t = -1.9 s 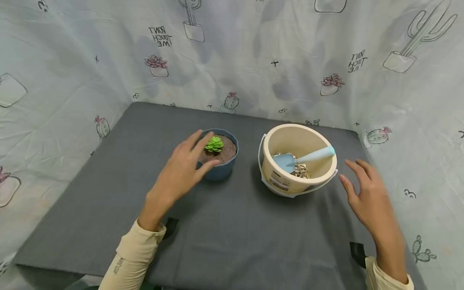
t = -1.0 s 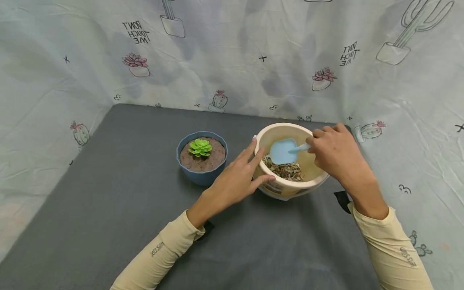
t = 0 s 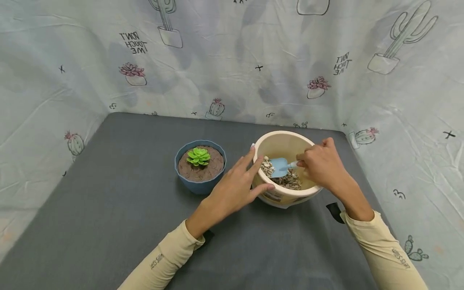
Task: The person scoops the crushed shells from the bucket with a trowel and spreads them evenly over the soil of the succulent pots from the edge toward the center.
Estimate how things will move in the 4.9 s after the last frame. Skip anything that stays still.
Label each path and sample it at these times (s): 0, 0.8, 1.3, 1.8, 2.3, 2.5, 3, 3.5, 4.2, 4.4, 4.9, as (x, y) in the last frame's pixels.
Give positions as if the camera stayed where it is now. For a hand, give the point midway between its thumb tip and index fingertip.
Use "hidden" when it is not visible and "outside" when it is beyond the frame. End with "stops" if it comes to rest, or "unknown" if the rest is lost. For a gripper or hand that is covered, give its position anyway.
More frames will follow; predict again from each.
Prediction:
light blue trowel: (289, 166) (303, 159) (281, 153) (219, 154) (201, 150) (198, 147) (199, 145) (205, 139) (307, 148) (301, 150) (290, 160)
left hand: (266, 172) (265, 172) (202, 153) (180, 160) (181, 162) unknown
right hand: (299, 165) (318, 156) (297, 152) (232, 152) (214, 150) (210, 147) (211, 145) (221, 138) (320, 146) (311, 150) (296, 162)

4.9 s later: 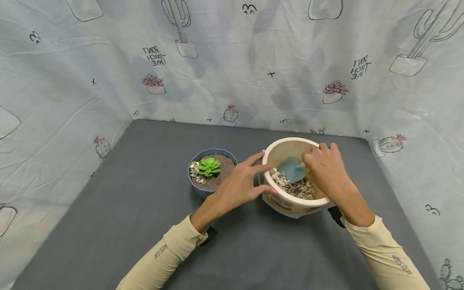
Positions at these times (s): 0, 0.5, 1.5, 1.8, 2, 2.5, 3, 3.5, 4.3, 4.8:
light blue trowel: (302, 167) (298, 168) (319, 162) (308, 157) (275, 156) (224, 163) (212, 158) (212, 157) (326, 150) (311, 163)
left hand: (273, 179) (273, 178) (268, 176) (226, 166) (188, 164) (195, 172) (193, 169) (191, 169) (197, 169) (258, 168)
right hand: (307, 169) (309, 164) (338, 159) (327, 154) (292, 152) (236, 157) (221, 154) (223, 154) (345, 145) (319, 164)

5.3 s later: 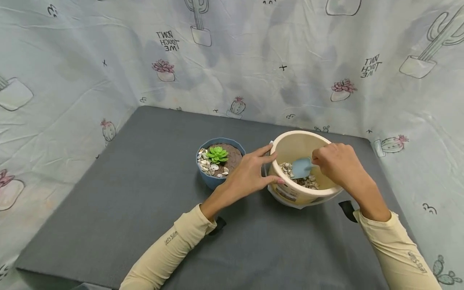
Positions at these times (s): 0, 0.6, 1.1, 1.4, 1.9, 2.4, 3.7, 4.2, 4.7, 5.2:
light blue trowel: (310, 165) (305, 162) (320, 159) (328, 160) (300, 151) (242, 156) (242, 145) (296, 140) (318, 156) (309, 162)
left hand: (278, 168) (280, 167) (279, 167) (275, 163) (217, 150) (208, 160) (203, 160) (200, 155) (267, 160) (278, 166)
right hand: (317, 165) (315, 157) (338, 156) (349, 159) (320, 149) (256, 152) (258, 145) (316, 142) (328, 156) (318, 159)

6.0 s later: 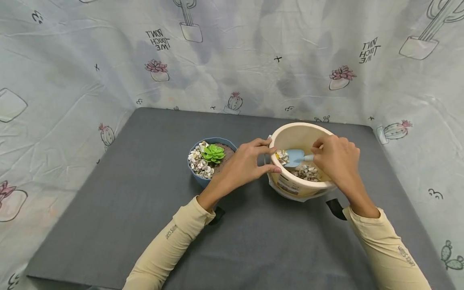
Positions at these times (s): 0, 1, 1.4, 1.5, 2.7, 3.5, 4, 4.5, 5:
light blue trowel: (304, 158) (324, 150) (271, 150) (261, 152) (222, 149) (278, 138) (332, 144) (303, 152) (302, 155)
left hand: (277, 161) (273, 160) (202, 141) (193, 141) (197, 154) (193, 156) (206, 144) (281, 165) (280, 165)
right hand: (313, 150) (349, 144) (290, 142) (279, 143) (235, 146) (300, 136) (346, 140) (311, 148) (316, 147)

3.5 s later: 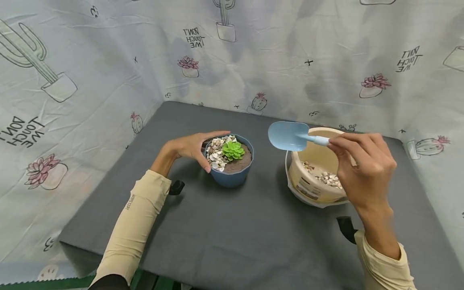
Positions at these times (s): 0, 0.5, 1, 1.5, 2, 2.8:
light blue trowel: (309, 138) (363, 150) (329, 157) (329, 159) (328, 160) (354, 157)
left hand: (218, 150) (233, 140) (306, 167) (305, 167) (304, 167) (291, 159)
right hand: (332, 138) (379, 147) (338, 153) (344, 153) (341, 147) (384, 149)

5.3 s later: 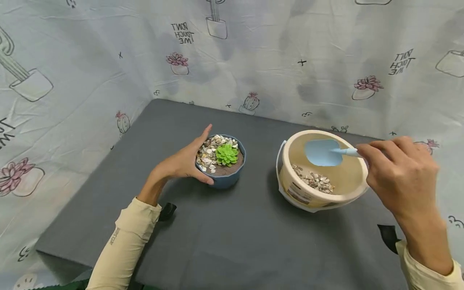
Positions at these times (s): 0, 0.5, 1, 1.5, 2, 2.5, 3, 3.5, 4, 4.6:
light blue trowel: (341, 151) (325, 162) (316, 164) (317, 165) (335, 162) (320, 153) (240, 157) (227, 151) (235, 146) (340, 151)
left hand: (210, 151) (289, 170) (299, 176) (298, 174) (291, 171) (222, 135) (199, 157) (200, 155) (202, 155) (204, 152)
right hand: (368, 145) (332, 158) (325, 164) (331, 159) (358, 159) (343, 151) (253, 153) (237, 149) (251, 143) (362, 150)

